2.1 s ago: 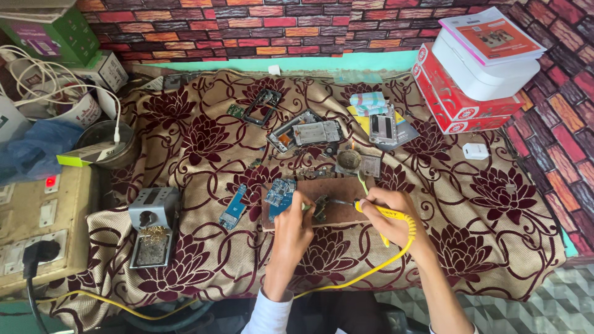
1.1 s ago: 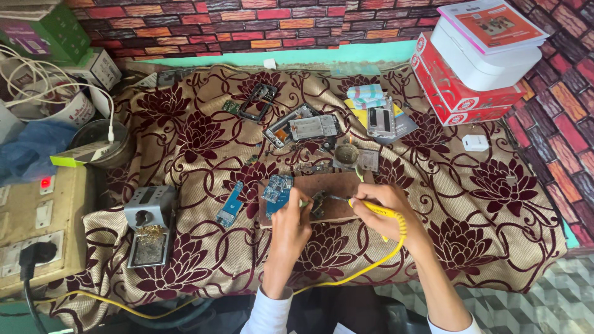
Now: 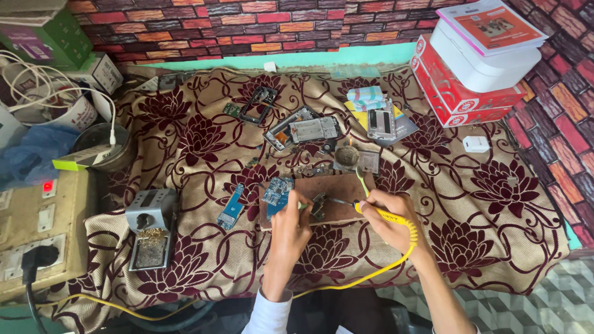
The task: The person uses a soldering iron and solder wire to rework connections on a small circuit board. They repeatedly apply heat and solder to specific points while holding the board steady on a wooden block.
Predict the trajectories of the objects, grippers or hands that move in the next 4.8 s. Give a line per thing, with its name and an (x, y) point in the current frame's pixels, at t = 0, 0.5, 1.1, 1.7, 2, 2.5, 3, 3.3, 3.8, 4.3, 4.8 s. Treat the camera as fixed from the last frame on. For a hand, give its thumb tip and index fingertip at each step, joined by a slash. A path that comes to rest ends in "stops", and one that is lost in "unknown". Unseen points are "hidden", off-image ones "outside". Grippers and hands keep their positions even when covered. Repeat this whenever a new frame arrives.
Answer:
yellow soldering iron: (372, 211) (363, 208) (365, 200) (367, 202) (363, 200) (364, 201) (364, 200) (362, 203) (367, 198) (372, 199) (369, 204)
right hand: (363, 205)/(368, 211) (350, 207)/(359, 211) (352, 199)/(362, 205) (355, 202)/(365, 206) (350, 198)/(361, 203) (351, 200)/(362, 203) (350, 200)/(361, 202) (350, 204)/(357, 204) (355, 195)/(364, 200) (361, 199)/(369, 202) (359, 202)/(370, 207)

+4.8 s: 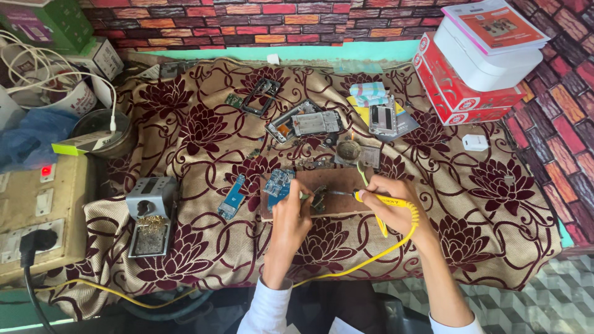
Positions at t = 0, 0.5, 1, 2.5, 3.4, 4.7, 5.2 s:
yellow soldering iron: (373, 198) (374, 198) (370, 197) (372, 201) (368, 200) (368, 195) (379, 217)
right hand: (363, 195)/(373, 200) (363, 194)/(372, 200) (357, 195)/(369, 202) (361, 195)/(370, 204) (354, 198)/(365, 204) (357, 193)/(371, 200) (370, 211)/(379, 218)

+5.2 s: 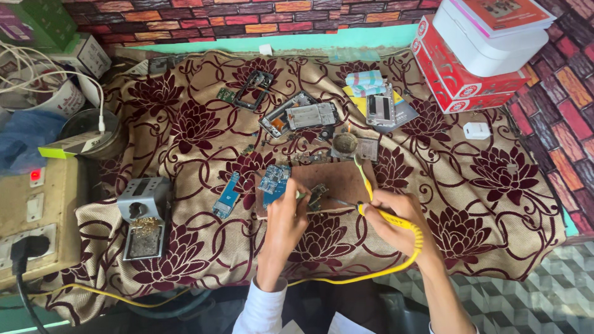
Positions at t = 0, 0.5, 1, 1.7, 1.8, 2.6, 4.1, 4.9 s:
yellow soldering iron: (376, 212) (364, 202) (374, 213) (383, 223) (382, 222) (374, 211) (373, 206) (381, 210)
right hand: (366, 207)/(376, 214) (354, 197)/(363, 204) (364, 207)/(371, 211) (376, 217)/(382, 224) (375, 217)/(380, 223) (362, 209)/(377, 213) (360, 204)/(377, 208) (376, 203)/(384, 213)

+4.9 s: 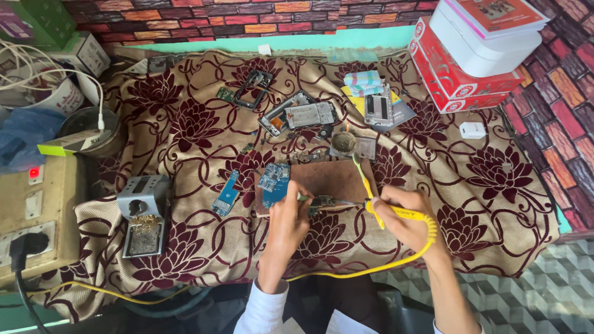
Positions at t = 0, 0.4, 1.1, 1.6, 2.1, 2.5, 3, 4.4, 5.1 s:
yellow soldering iron: (381, 209) (380, 214) (379, 211) (373, 207) (375, 207) (377, 203) (374, 207) (384, 219) (384, 222)
right hand: (377, 202)/(384, 211) (374, 207)/(382, 215) (374, 205)/(379, 213) (362, 203)/(374, 210) (363, 203)/(375, 209) (368, 199)/(373, 208) (360, 208)/(376, 211) (376, 214)/(383, 221) (377, 215)/(384, 224)

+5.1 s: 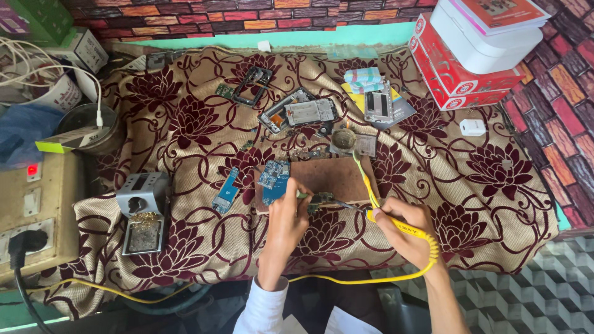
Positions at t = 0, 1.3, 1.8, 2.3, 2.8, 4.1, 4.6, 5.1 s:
yellow soldering iron: (384, 220) (385, 217) (386, 229) (387, 235) (388, 238) (388, 236) (375, 225) (377, 219)
right hand: (377, 213)/(384, 221) (380, 209)/(385, 220) (381, 218)/(389, 233) (386, 226)/(390, 241) (388, 230)/(391, 245) (386, 228)/(391, 243) (365, 222)/(372, 228) (369, 211)/(378, 222)

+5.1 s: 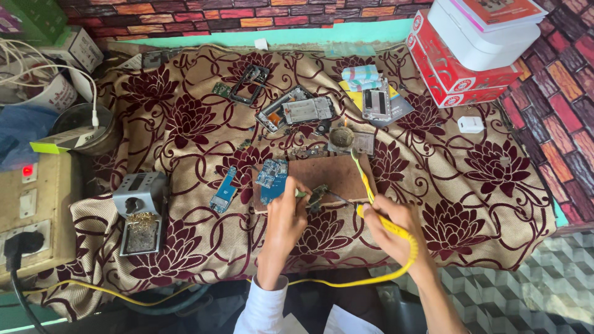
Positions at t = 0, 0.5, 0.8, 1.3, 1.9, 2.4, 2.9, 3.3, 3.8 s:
yellow soldering iron: (374, 217) (374, 232) (372, 214) (372, 222) (380, 236) (376, 233) (376, 233) (379, 229) (377, 226)
right hand: (367, 209)/(375, 220) (366, 224)/(374, 234) (365, 210)/(368, 218) (363, 215)/(370, 223) (376, 228)/(380, 235) (368, 227)/(375, 235) (371, 227)/(376, 234) (373, 223)/(376, 231) (369, 220)/(376, 229)

